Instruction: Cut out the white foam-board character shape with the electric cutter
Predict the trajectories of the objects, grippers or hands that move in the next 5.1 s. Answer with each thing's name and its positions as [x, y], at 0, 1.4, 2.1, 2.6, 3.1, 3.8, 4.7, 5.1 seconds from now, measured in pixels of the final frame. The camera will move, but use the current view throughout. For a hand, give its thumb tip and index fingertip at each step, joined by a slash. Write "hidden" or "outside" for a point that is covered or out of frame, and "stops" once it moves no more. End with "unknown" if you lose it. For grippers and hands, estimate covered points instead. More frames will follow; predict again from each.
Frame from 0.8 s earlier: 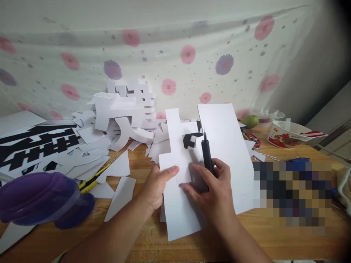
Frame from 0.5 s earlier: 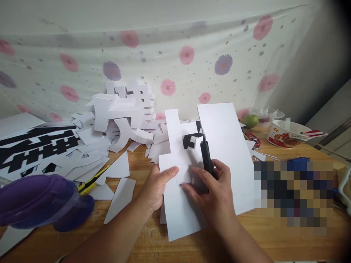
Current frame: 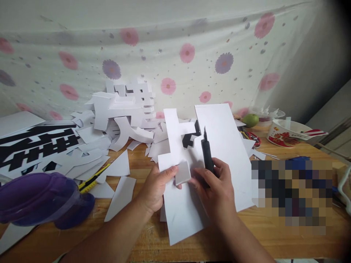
large white foam board with cutouts: [213, 155] [195, 153] [193, 149] [201, 152] [203, 155] [200, 156] [202, 155] [204, 153]
black utility knife: [207, 155] [195, 210] [239, 230] [298, 253] [239, 233] [223, 233] [225, 235] [226, 230]
small white foam square: [183, 173] [199, 236] stops
left hand: [181, 165]/[180, 165] [157, 150]/[163, 159] [158, 155]/[165, 167] [167, 163]/[170, 179] [168, 167]/[173, 182] [169, 168]/[173, 184] [168, 166]/[172, 180] [168, 169]/[174, 180]
right hand: [190, 178]/[193, 172] [203, 242]/[196, 229] [216, 241]/[229, 218] [252, 234]/[258, 222] [209, 215]/[216, 203] [203, 217]/[209, 209] [211, 226]/[211, 209] [208, 223]/[209, 209]

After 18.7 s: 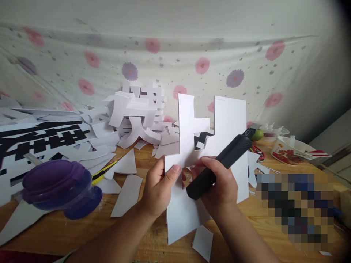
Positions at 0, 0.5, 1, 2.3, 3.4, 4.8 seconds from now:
large white foam board with cutouts: [211, 150] [210, 156] [209, 156] [217, 160] [209, 156] [200, 154]
black utility knife: [220, 164] [257, 209] [258, 214] [242, 219] [278, 249] outside
left hand: [176, 165]/[179, 169] [177, 161]/[179, 162] [175, 160]/[176, 160] [172, 163]/[180, 160] [170, 155]/[172, 157] [168, 151]/[166, 146]
right hand: [195, 171]/[199, 162] [231, 212]/[242, 199] [267, 228]/[249, 198] [211, 200]/[221, 195] [274, 257]/[266, 235] outside

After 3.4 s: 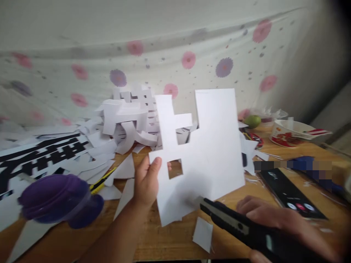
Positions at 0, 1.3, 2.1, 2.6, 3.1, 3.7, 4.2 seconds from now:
large white foam board with cutouts: [197, 152] [190, 151] [189, 150] [187, 149] [191, 150] [189, 143] [193, 151]
black utility knife: [258, 236] [335, 261] [330, 242] outside [306, 240] [238, 183] [231, 197]
left hand: [158, 156]/[162, 158] [156, 152]/[155, 148] [158, 154]/[154, 150] [157, 153]/[154, 151] [159, 155]/[157, 157] [163, 156]/[160, 154] [159, 158]/[157, 153]
right hand: [253, 243]/[248, 223] outside/[323, 259] [343, 253]/[319, 241] outside unknown

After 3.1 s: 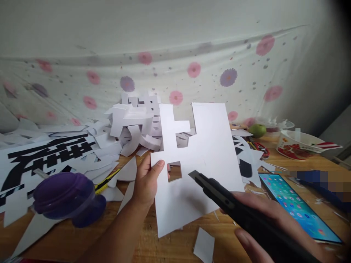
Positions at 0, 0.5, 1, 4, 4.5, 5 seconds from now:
large white foam board with cutouts: [196, 156] [194, 149] [197, 158] [193, 156] [197, 158] [198, 158]
black utility knife: [317, 262] [242, 193] [235, 208] hidden hidden [258, 225]
left hand: [164, 160]/[162, 161] [168, 160]/[165, 159] [164, 163]/[162, 158] [164, 157]/[162, 161] [166, 163]/[163, 166] [166, 164]/[165, 168]

